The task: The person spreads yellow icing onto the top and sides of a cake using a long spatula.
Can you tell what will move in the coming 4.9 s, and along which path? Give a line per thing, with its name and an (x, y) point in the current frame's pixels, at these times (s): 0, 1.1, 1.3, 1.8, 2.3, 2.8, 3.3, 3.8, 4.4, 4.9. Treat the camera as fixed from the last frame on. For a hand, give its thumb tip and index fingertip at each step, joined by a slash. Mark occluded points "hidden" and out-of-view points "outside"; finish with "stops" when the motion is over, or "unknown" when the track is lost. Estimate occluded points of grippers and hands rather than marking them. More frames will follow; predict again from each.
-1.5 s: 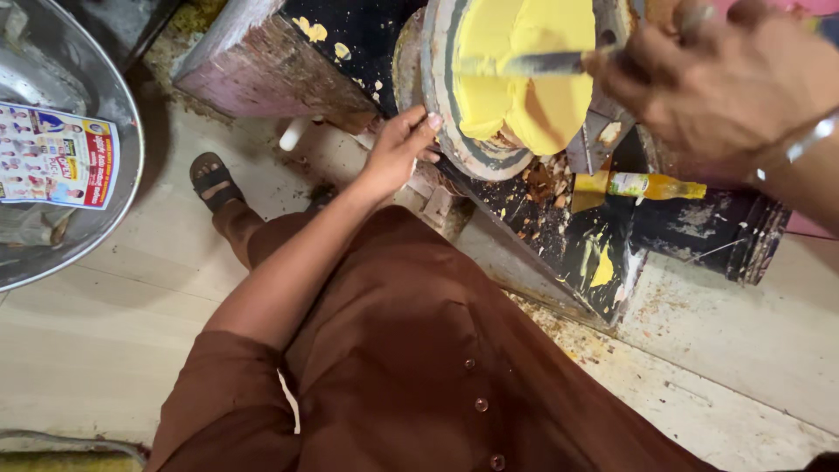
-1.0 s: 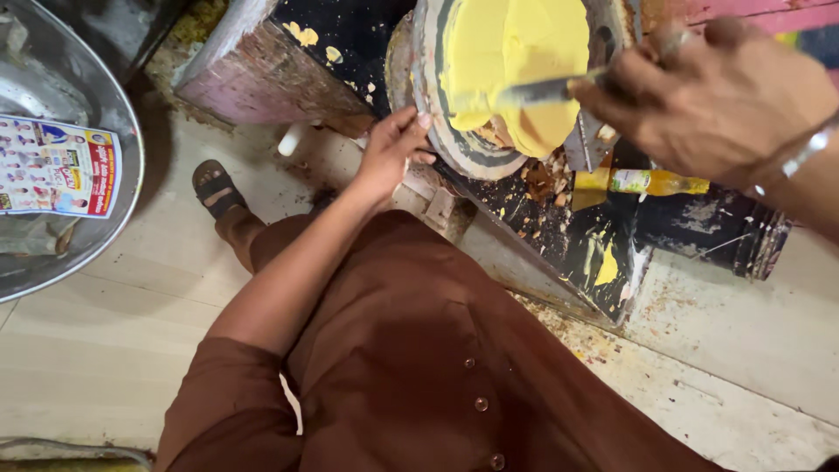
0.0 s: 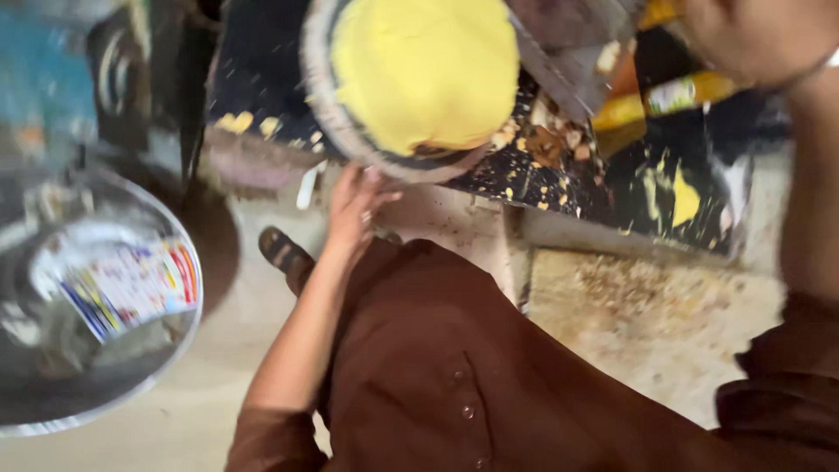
long icing spatula with blue and yellow handle: hidden (642, 252) (636, 275) (615, 309) (597, 301) (631, 286) (635, 227) (525, 99) (440, 60) (448, 56)
round turntable with yellow iced cake: (419, 76) (313, 101) (304, 99) (300, 91) (297, 86) (282, 102) (353, 56) (434, 85) (445, 76) (455, 65)
left hand: (373, 172)/(377, 160) (288, 196)/(284, 157) (273, 191)/(266, 162) (267, 178)/(263, 155) (263, 186)/(264, 163) (230, 167)/(245, 147) (286, 131)/(301, 140) (391, 166)/(389, 150) (419, 171)/(422, 156) (433, 172)/(435, 155)
right hand: (656, 40)/outside (644, 266)/(649, 252) (630, 282)/(643, 267) (601, 335)/(609, 325) (594, 311)/(585, 316) (629, 295)/(640, 283) (638, 246)/(636, 218) (543, 125)/(528, 85) (499, 55)/(448, 20) (518, 58)/(464, 26)

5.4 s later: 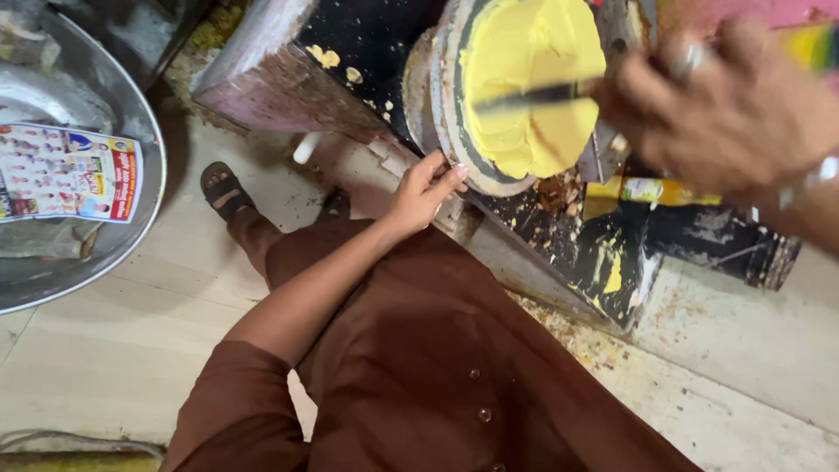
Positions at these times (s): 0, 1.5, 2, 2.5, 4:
long icing spatula with blue and yellow handle: (572, 92) (563, 128) (561, 131) hidden (603, 289)
round turntable with yellow iced cake: (522, 89) (508, 88) (507, 93) (471, 97) (394, 61)
left hand: (462, 172)/(465, 165) (425, 118)/(433, 129) (422, 119)/(435, 128) (374, 127)/(385, 120) (284, 94)/(315, 81)
right hand: (644, 110)/(608, 76) (626, 133)/(591, 98) (627, 135)/(589, 98) unknown

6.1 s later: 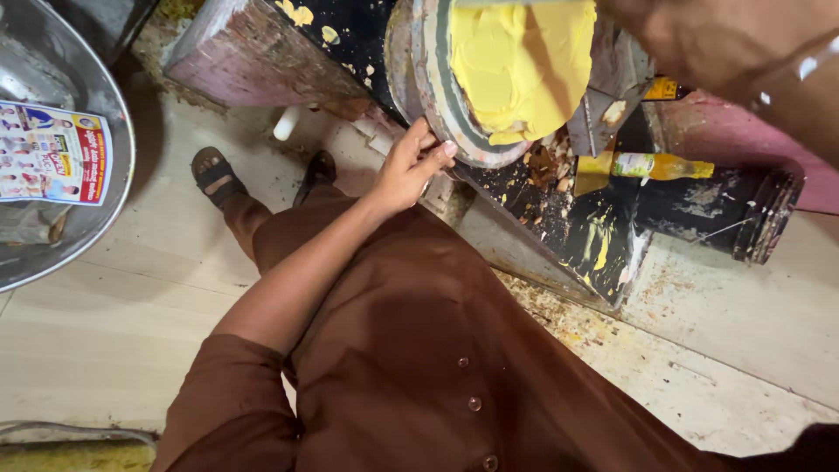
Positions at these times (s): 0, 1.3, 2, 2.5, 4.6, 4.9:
long icing spatula with blue and yellow handle: hidden (571, 112) (555, 35) (569, 25) (547, 41) (561, 93)
round turntable with yellow iced cake: (509, 66) (509, 82) (502, 79) (508, 74) (501, 77) (497, 80)
left hand: (450, 148)/(452, 122) (432, 100)/(434, 86) (424, 117)/(432, 113) (433, 124)/(434, 128) (430, 120)/(440, 121) (389, 20)/(396, 40)
right hand: (636, 31)/outside (645, 112)/(612, 84) (637, 66)/(591, 29) (646, 54)/(603, 9) (617, 73)/(592, 28) (621, 109)/(593, 70)

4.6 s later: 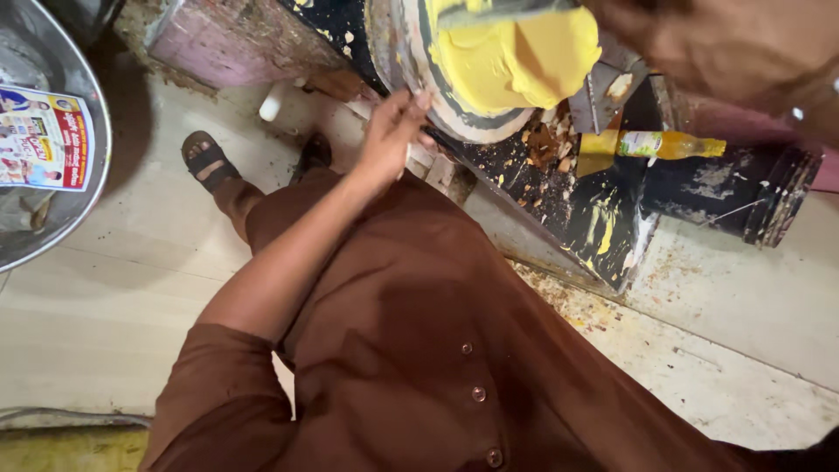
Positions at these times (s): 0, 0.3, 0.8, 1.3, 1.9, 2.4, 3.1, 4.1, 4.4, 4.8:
long icing spatula with blue and yellow handle: (544, 7) (559, 65) (551, 79) (551, 89) (589, 212) (544, 289) (518, 341) (535, 279) (527, 314) (521, 291)
round turntable with yellow iced cake: (498, 52) (495, 56) (481, 59) (478, 60) (457, 54) (393, 2) outside outside outside outside
left hand: (424, 100)/(435, 102) outside/(387, 15) (360, 3)/(360, 12) outside (373, 62)/(380, 51) (318, 62)/(306, 39) (251, 30)/(267, 15) (299, 48)/(286, 4) (323, 65)/(302, 24) (316, 64)/(299, 23)
right hand: (621, 42)/outside (625, 81)/(594, 37) (619, 102)/(580, 57) (619, 107)/(588, 66) (624, 240)/(606, 216) (534, 306)/(552, 287) (543, 313)/(546, 304) (517, 296)/(534, 288) (505, 335)/(524, 327) (523, 293)/(519, 287)

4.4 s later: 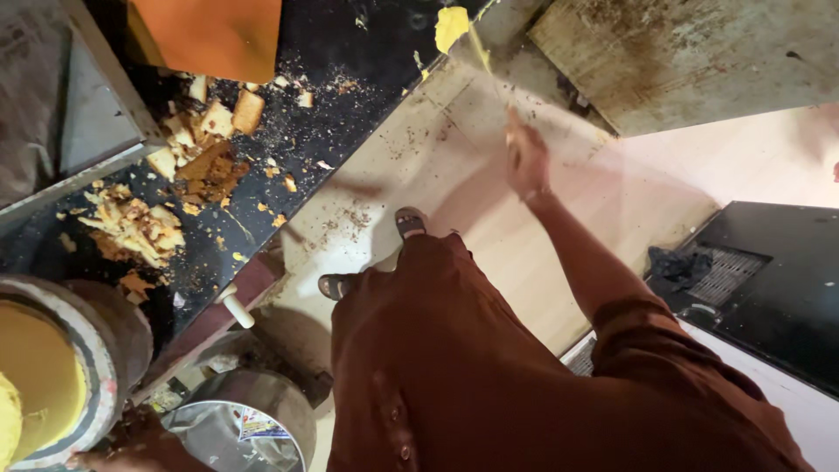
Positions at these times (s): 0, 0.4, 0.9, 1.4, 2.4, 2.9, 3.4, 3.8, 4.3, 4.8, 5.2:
long icing spatula with blue and yellow handle: (498, 89) (491, 46) (518, 33) (314, 126) (109, 278) (88, 254) (68, 295) (47, 291) (60, 290) (77, 342) (75, 280)
round turntable with yellow iced cake: (37, 380) (36, 380) (55, 347) (26, 332) (52, 313) (49, 314) (45, 320) (53, 327) (77, 314) (70, 313) (78, 298)
left hand: (66, 458)/(76, 414) (74, 450)/(82, 407) (76, 440)/(79, 390) (125, 367)/(144, 350) (76, 392)/(82, 370) (90, 387)/(102, 368) (77, 395)/(86, 378) (119, 364)/(143, 355) (79, 395)/(90, 368) (87, 387)/(108, 356) (119, 358)/(141, 330)
right hand: (516, 139)/(512, 108) (495, 46)/(486, 46) (533, 52)/(531, 22) (339, 137)/(318, 120) (164, 270)/(118, 273) (152, 245)/(106, 248) (131, 287)/(84, 293) (111, 283)/(54, 290) (100, 292)/(63, 303) (136, 337)/(93, 335) (132, 271)/(92, 270)

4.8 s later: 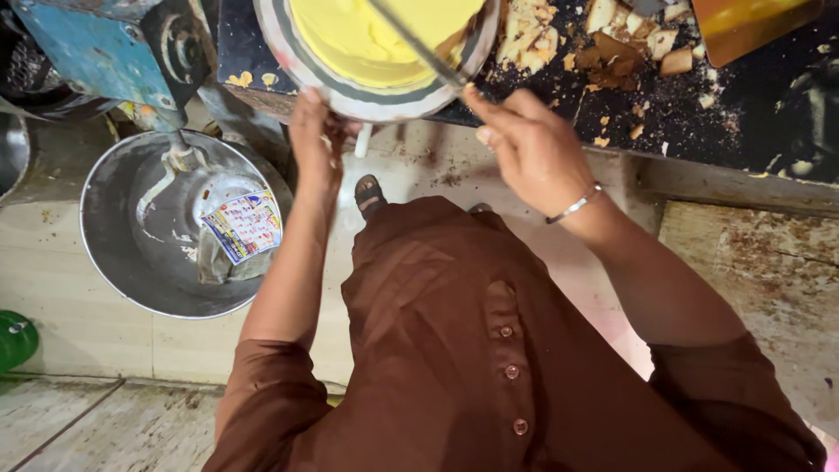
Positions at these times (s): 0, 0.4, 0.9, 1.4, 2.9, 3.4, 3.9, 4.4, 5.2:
long icing spatula with blue and yellow handle: (456, 81) (500, 48) (480, 68) (458, 66) (488, 59) (478, 59) (541, 20) (492, 45) (481, 60)
round turntable with yellow iced cake: (378, 37) (372, 31) (376, 42) (382, 38) (384, 46) (381, 41) (394, 42) (379, 38) (385, 39)
left hand: (309, 89)/(332, 89) (331, 99)/(349, 100) (291, 92)/(322, 81) (339, 109)/(351, 106) (442, 139)/(447, 130) (374, 110)/(384, 111) (306, 83)/(329, 79) (337, 102)/(356, 105) (411, 137)/(423, 140)
right hand: (487, 130)/(472, 92) (538, 92)/(520, 59) (510, 116)/(490, 79) (490, 115)/(470, 73) (507, 107)/(494, 69) (501, 111)/(486, 71) (563, 47)/(540, 13) (525, 90)/(509, 64) (506, 111)/(488, 75)

